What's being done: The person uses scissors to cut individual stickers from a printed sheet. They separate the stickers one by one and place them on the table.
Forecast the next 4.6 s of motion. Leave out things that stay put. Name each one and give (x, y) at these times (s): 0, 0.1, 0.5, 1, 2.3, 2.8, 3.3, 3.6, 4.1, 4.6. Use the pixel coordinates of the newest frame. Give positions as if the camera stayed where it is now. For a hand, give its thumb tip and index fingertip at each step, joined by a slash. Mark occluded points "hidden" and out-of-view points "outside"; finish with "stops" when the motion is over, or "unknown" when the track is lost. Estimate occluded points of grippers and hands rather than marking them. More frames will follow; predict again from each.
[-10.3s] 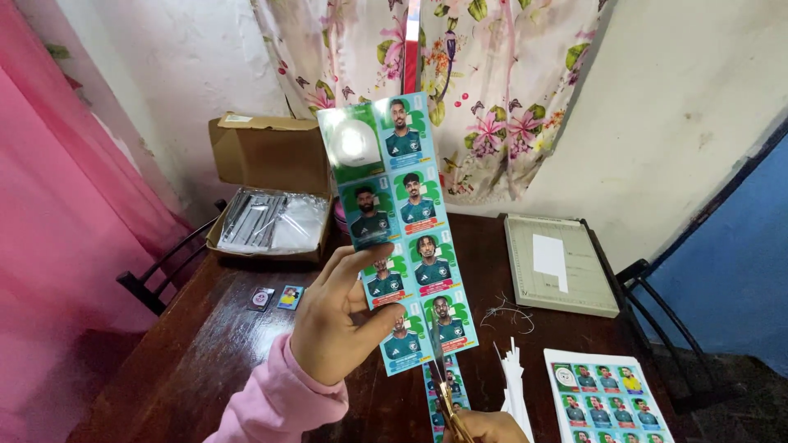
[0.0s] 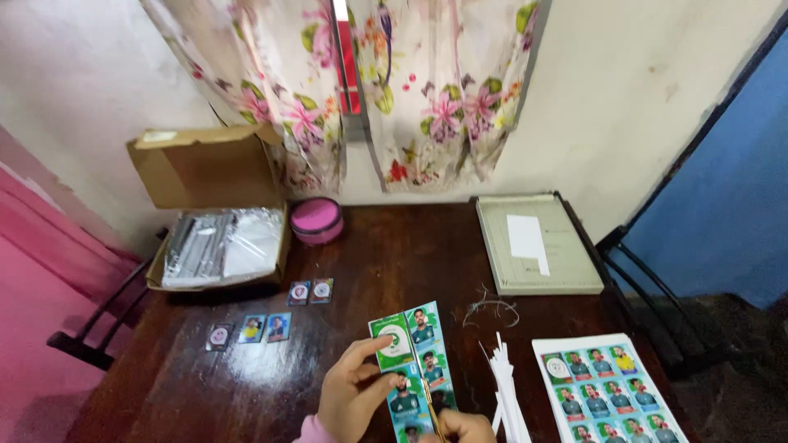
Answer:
gold-handled scissors: (430, 400) (431, 408) (450, 384) (421, 320) (486, 263) (451, 294) (374, 424) (365, 403) stops
green sticker sheet section: (415, 375) (416, 385) (394, 413) outside (365, 342) (325, 361) (288, 396) (299, 396) (305, 386) (305, 388)
strip of four player stickers: (432, 363) (433, 373) (434, 379) stops
left hand: (396, 379)/(392, 341) (401, 382)/(396, 348) (388, 388)/(383, 350) (385, 433)/(387, 361) (397, 384)/(396, 369) (351, 369)/(358, 364) (314, 387)/(322, 377) (324, 385)/(333, 376) (330, 378)/(341, 372) (330, 378)/(336, 371)
right hand: (425, 439)/outside (421, 436)/(429, 442) (443, 421)/(453, 434) (425, 380)/(424, 374) (461, 307)/(460, 298) (423, 337)/(426, 335) outside (377, 436)/outside (376, 421)/(376, 440) (377, 422)/(376, 442)

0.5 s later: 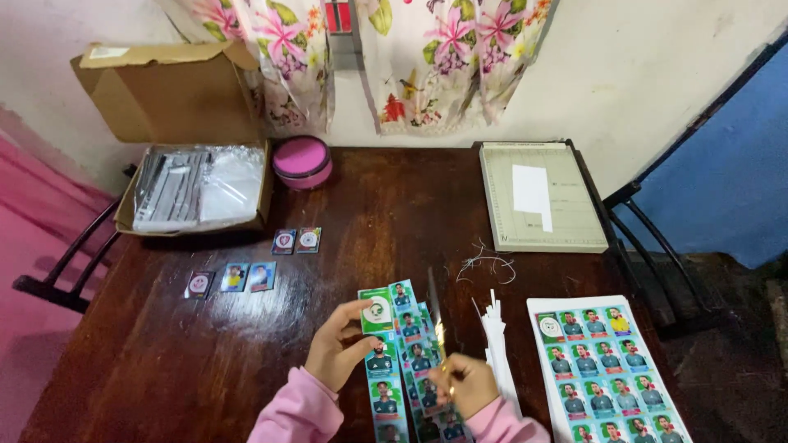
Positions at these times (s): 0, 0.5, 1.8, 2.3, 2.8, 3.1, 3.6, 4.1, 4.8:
gold-handled scissors: (441, 338) (414, 279) (491, 220) (449, 252) (362, 377) (353, 356) stops
green sticker sheet section: (383, 369) (360, 426) (352, 303) (310, 319) (271, 351) (284, 350) (291, 339) stops
left hand: (377, 345)/(372, 307) (372, 398)/(376, 324) (386, 350)/(386, 333) (336, 330)/(345, 324) (299, 343)/(307, 332) (311, 340)/(320, 330) (317, 331)/(328, 324) stops
right hand: (432, 374)/(441, 385) (416, 341)/(415, 335) (459, 267)/(458, 257) (416, 296)/(419, 294) (369, 422)/(370, 413) (364, 389)/(363, 398) (364, 374)/(364, 390) stops

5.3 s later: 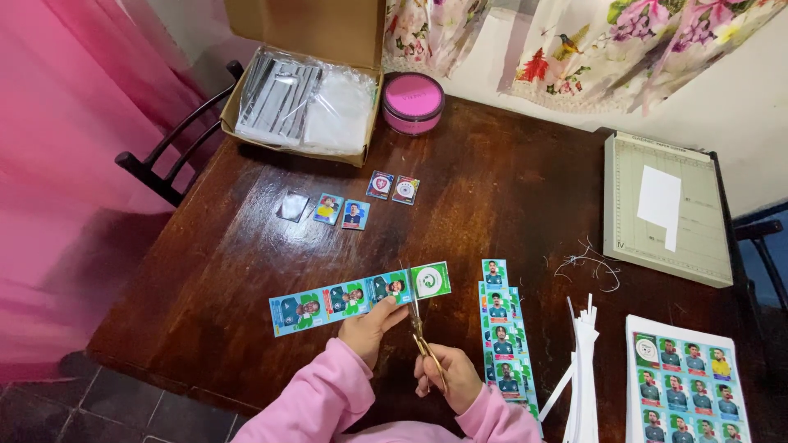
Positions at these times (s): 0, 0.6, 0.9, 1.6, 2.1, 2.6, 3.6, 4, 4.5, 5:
gold-handled scissors: (417, 330) (417, 330) (417, 329) (407, 324) (403, 320) (410, 339) (439, 373) (441, 382) (437, 379) (439, 374)
green sticker sheet section: (359, 299) (360, 299) (359, 299) (354, 296) (354, 297) (306, 316) (313, 363) (317, 367) stops
left hand: (389, 299)/(395, 292) (389, 299)/(396, 293) (388, 299)/(396, 293) (381, 296)/(388, 295) (378, 297)/(385, 297) (354, 305)/(360, 299) (387, 345)/(398, 328) (397, 353)/(409, 337) stops
right hand: (426, 358)/(421, 373) (422, 360)/(420, 376) (421, 361)/(420, 375) (407, 352)/(411, 368) (402, 347)/(405, 362) (409, 368)/(414, 382) outside/(439, 425) outside/(443, 434) outside/(445, 437) outside/(449, 433)

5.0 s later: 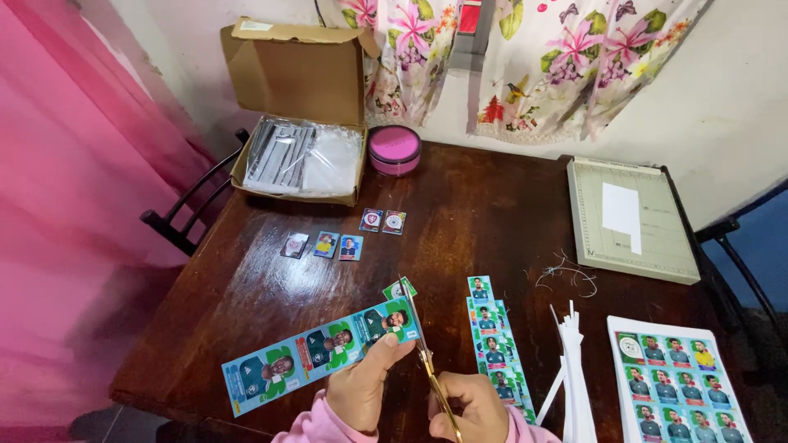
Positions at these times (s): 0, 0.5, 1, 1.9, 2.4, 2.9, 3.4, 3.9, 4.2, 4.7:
gold-handled scissors: (426, 359) (438, 360) (571, 340) (454, 308) (407, 350) (407, 351) (413, 354) stops
green sticker sheet section: (320, 354) (336, 350) (344, 350) (354, 336) (355, 321) (360, 322) (368, 325) stops
left hand: (388, 340)/(395, 324) (404, 338)/(411, 324) (410, 337)/(417, 316) (364, 344)/(370, 336) (362, 325)/(368, 313) (370, 328)/(378, 322) (380, 331)/(386, 320) stops
right hand: (434, 425)/(441, 416) (441, 428)/(454, 418) (551, 360)/(545, 364) (443, 351)/(442, 347) (422, 396)/(414, 398) (422, 397)/(414, 401) (430, 402)/(419, 406) (429, 402)/(423, 407) (428, 410)/(427, 410) (419, 405)/(429, 409)

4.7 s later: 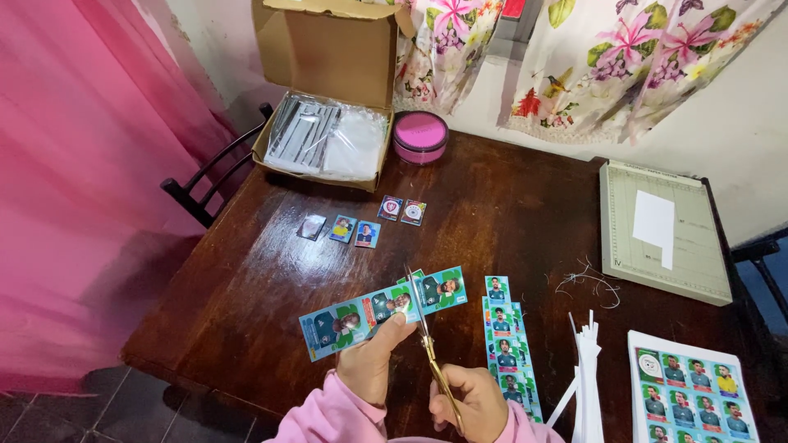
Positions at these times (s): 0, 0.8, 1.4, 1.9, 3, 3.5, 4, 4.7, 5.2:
gold-handled scissors: (427, 345) (407, 337) (438, 325) (491, 319) (456, 370) (454, 370) stops
green sticker sheet section: (384, 313) (370, 312) (370, 351) (424, 336) (438, 316) stops
left hand: (397, 320)/(404, 309) (386, 314)/(387, 310) (394, 355)/(399, 351) (406, 345)/(413, 335) (422, 332)/(427, 314) stops
right hand: (430, 401)/(438, 405) (403, 363)/(408, 376) (428, 359)/(425, 366) (477, 361)/(477, 359) (476, 429)/(456, 433) (472, 430)/(455, 432) (472, 432)/(456, 432) (469, 436)/(459, 435) (461, 435)/(461, 437)

